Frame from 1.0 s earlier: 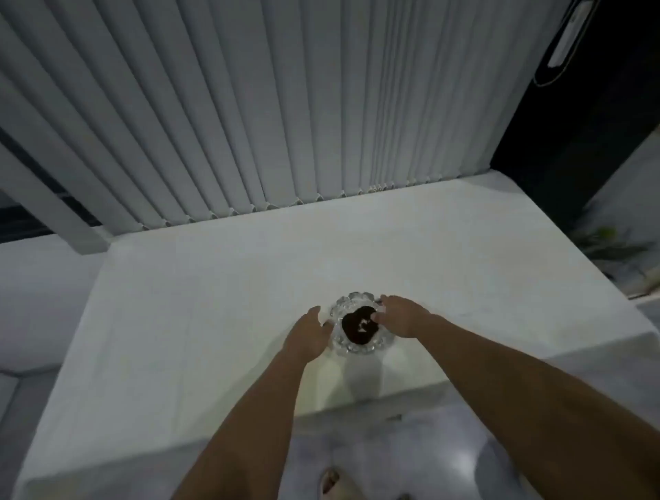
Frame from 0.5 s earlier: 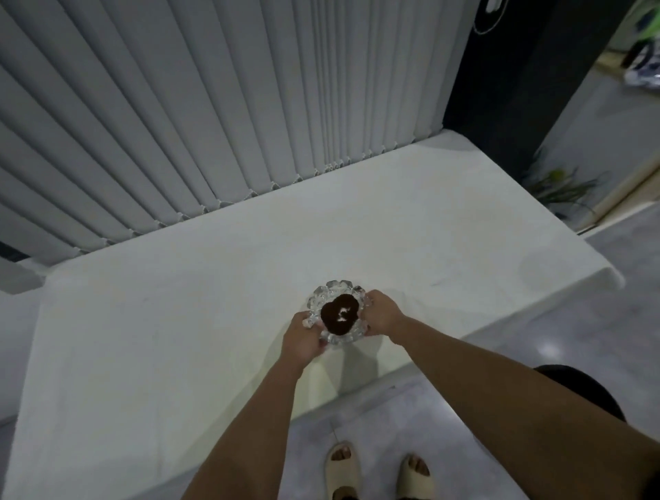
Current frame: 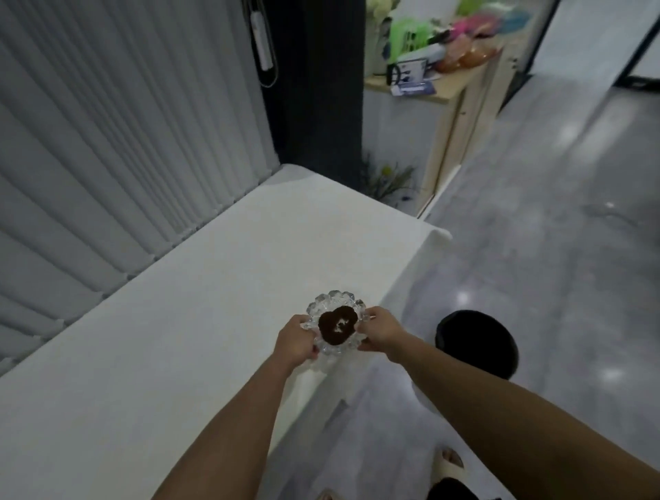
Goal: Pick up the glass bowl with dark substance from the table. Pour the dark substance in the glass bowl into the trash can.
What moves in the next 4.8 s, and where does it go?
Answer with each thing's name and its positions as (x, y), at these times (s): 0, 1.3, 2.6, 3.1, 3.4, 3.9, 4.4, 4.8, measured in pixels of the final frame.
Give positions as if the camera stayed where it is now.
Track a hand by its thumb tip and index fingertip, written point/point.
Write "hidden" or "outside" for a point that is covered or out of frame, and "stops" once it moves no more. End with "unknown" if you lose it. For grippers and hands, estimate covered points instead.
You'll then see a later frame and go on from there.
scalloped clear glass bowl: (336, 322) (499, 328) (489, 346) (485, 352) (471, 370) (471, 366) (469, 363) (482, 352)
left hand: (311, 339)/(311, 323) (483, 326)/(480, 319) (474, 336)/(481, 329) (453, 343)/(441, 325) (447, 346)/(442, 328) (448, 344)/(443, 327) (444, 342)/(440, 327) (450, 335)/(445, 325)
right hand: (359, 327)/(359, 316) (513, 341)/(513, 332) (499, 357)/(498, 341) (496, 363)/(496, 348) (487, 382)/(479, 363) (488, 380)/(480, 359) (484, 375)/(478, 357) (491, 359)/(489, 350)

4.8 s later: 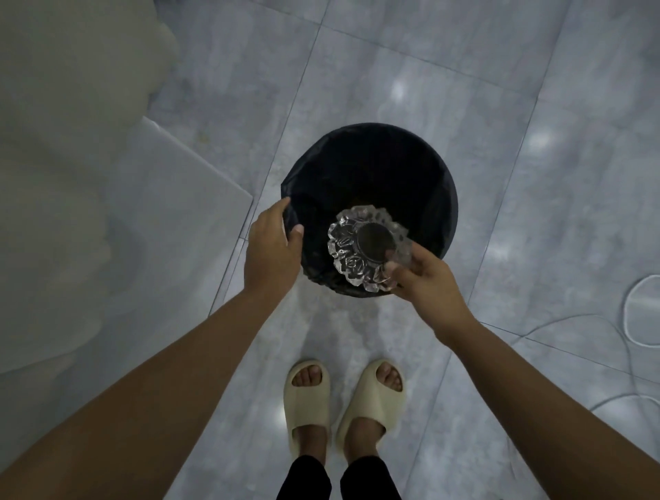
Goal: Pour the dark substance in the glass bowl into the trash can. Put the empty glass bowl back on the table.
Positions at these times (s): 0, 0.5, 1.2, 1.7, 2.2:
left hand: (297, 223)/(286, 196) (329, 233)/(331, 221) unknown

